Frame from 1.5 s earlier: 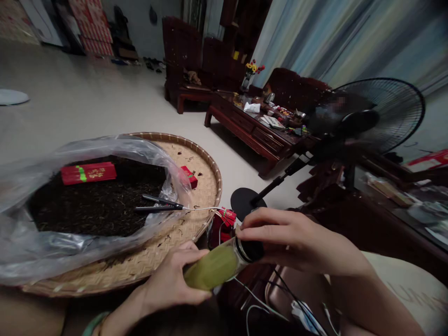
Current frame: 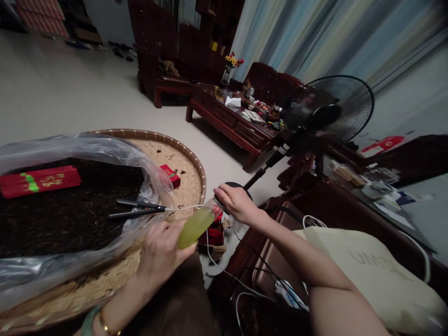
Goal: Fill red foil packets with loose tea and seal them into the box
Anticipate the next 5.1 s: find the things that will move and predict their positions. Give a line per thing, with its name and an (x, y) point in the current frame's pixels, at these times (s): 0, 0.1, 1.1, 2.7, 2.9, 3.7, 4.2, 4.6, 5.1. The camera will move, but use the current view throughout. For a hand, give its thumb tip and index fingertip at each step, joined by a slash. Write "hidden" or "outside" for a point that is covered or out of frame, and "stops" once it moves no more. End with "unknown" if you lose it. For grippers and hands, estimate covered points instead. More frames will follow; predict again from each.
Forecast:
bottle of green drink with black cap: (198, 224) (200, 221) (311, 223) hidden hidden hidden hidden hidden hidden
black heat-sealing iron: (140, 209) (140, 209) (140, 209) (140, 209) (140, 209) (140, 209) (115, 207) (114, 201) (114, 201)
red foil packet: hidden hidden hidden hidden hidden (49, 184) (42, 185) (43, 208) (54, 224)
left hand: (192, 235)/(188, 223) (196, 233)/(192, 219) (182, 236)/(184, 215) (2, 271)/(19, 254) (40, 254)/(52, 240) (48, 187)/(49, 179) (38, 183)/(47, 182) (23, 211)/(31, 211) (65, 237)/(54, 215)
right hand: (214, 192)/(216, 199) (211, 195)/(215, 199) (318, 208)/(332, 212) unknown

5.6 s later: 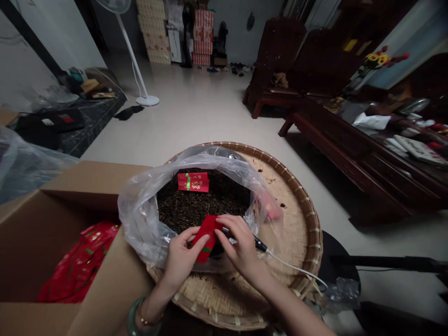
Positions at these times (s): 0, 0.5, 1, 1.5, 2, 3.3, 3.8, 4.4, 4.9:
red foil packet: (206, 238) (205, 240) (206, 244) (214, 245) (217, 236) (207, 238) (191, 232) (178, 229) (179, 229)
left hand: (208, 235)/(208, 231) (208, 236)/(208, 233) (208, 239)/(208, 235) (211, 247)/(214, 242) (205, 237)/(208, 229) (201, 245)/(208, 227) (192, 237)/(191, 222) (180, 234)/(176, 219) (182, 234)/(178, 219)
right hand: (220, 231)/(214, 219) (221, 233)/(216, 217) (222, 236)/(216, 221) (225, 239)/(225, 242) (226, 243)/(219, 243) (216, 235)/(200, 236) (217, 215)/(212, 206) (207, 233)/(198, 218) (206, 220)/(201, 213)

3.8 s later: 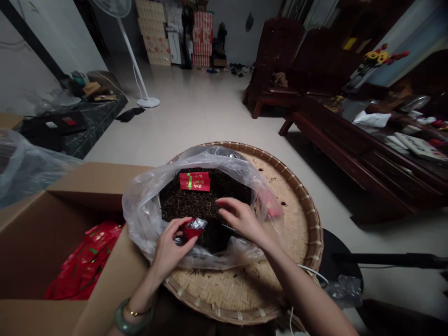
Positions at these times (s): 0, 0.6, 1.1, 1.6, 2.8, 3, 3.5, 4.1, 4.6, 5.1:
red foil packet: (193, 230) (180, 227) (181, 227) (184, 227) (190, 227) (190, 226) (192, 226) (200, 224) stops
handful of loose tea leaves: hidden hidden (210, 211) (209, 211) (215, 213) (219, 212) (220, 215) (220, 208) (213, 211) (206, 218)
left hand: (194, 234)/(193, 220) (183, 231)/(178, 217) (185, 231)/(180, 217) (187, 232)/(182, 217) (191, 233)/(189, 219) (192, 232)/(189, 218) (193, 232)/(191, 218) (201, 228)/(200, 214) (203, 228)/(202, 213) (201, 227)/(198, 212)
right hand: (218, 213)/(213, 204) (209, 231)/(200, 217) (208, 218)/(203, 211) (213, 199)/(207, 201) (222, 202)/(213, 199) (223, 201)/(217, 198) (221, 206)/(214, 203) (228, 195)/(217, 193) (228, 198)/(213, 196) (209, 226)/(199, 205)

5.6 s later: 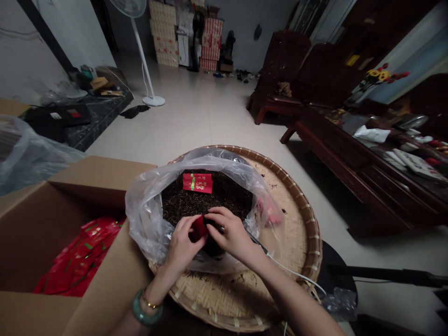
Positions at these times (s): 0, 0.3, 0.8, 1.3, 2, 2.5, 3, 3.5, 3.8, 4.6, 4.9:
red foil packet: (200, 228) (200, 227) (198, 230) (198, 231) (197, 231) (197, 230) (194, 232) (203, 227) (207, 230) (201, 242) (206, 242)
left hand: (202, 231)/(202, 216) (201, 232)/(201, 216) (201, 234)/(201, 219) (199, 235)/(199, 214) (198, 239)/(198, 215) (198, 240)/(199, 217) (196, 242)/(199, 218) (199, 236)/(202, 218) (196, 235)/(206, 227) (205, 244)/(208, 231) (214, 246)/(213, 241)
right hand: (210, 225)/(203, 219) (213, 231)/(202, 216) (201, 234)/(195, 215) (206, 235)/(201, 224) (202, 238)/(196, 230) (201, 237)/(198, 231) (203, 246)/(203, 237) (203, 230)/(205, 231) (207, 227)/(210, 235) (211, 243)/(211, 238) (210, 239)/(216, 241)

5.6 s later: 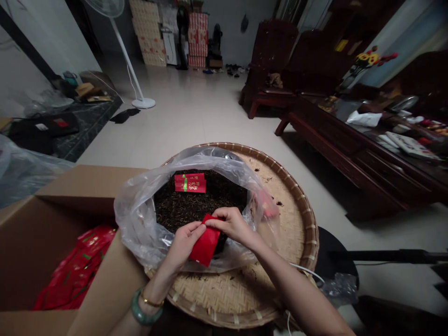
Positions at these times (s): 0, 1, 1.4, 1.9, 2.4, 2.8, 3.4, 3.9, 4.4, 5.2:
black heat-sealing iron: (244, 237) (244, 237) (244, 237) (238, 235) (233, 234) (234, 231) (223, 232) (225, 227) (225, 229) (239, 225)
red foil packet: (206, 241) (202, 239) (202, 237) (202, 245) (200, 244) (196, 245) (202, 251) (203, 250) (203, 251) (205, 248)
left hand: (207, 225)/(210, 228) (205, 229)/(210, 222) (203, 229)/(205, 223) (206, 229)/(207, 229) (212, 237)/(210, 231) (209, 237)/(208, 231) (217, 247)/(213, 244) (219, 245)/(213, 242) stops
right hand: (205, 222)/(212, 230) (208, 220)/(210, 217) (211, 227)/(214, 222) (207, 227)/(213, 227) (225, 235)/(223, 219) (231, 233)/(229, 220) (215, 238)/(205, 225) (220, 234)/(213, 217) (218, 234)/(210, 223) (234, 229)/(230, 216)

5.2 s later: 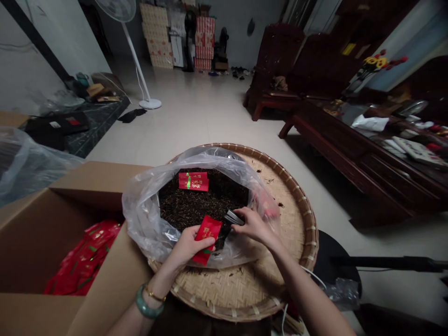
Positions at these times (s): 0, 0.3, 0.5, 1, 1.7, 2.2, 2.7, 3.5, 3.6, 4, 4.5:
black heat-sealing iron: (240, 221) (235, 232) stops
red foil packet: (206, 240) (209, 243) (208, 251) (205, 244) (202, 241) (48, 236) hidden hidden hidden hidden hidden
red foil packet: hidden hidden hidden hidden hidden hidden (194, 183) (208, 227) (208, 230) (206, 217) (205, 228)
left hand: (217, 239)/(213, 236) (222, 244)/(216, 239) (221, 248)/(216, 244) (218, 244)/(214, 240) (204, 221)/(205, 224) (189, 213)/(191, 208) (196, 185)/(197, 183) (208, 219)/(205, 219) (209, 221)/(206, 221) (203, 215)/(206, 207) (195, 211)/(205, 213)
right hand: (235, 226)/(231, 214) (221, 216)/(217, 211) (205, 223)/(211, 231) (214, 217)/(215, 227) (207, 232)/(211, 231) (181, 213)/(179, 188) (217, 210)/(214, 206) (216, 215)/(213, 209) (215, 216)/(215, 218) (212, 223)/(209, 217) (215, 224)/(202, 229)

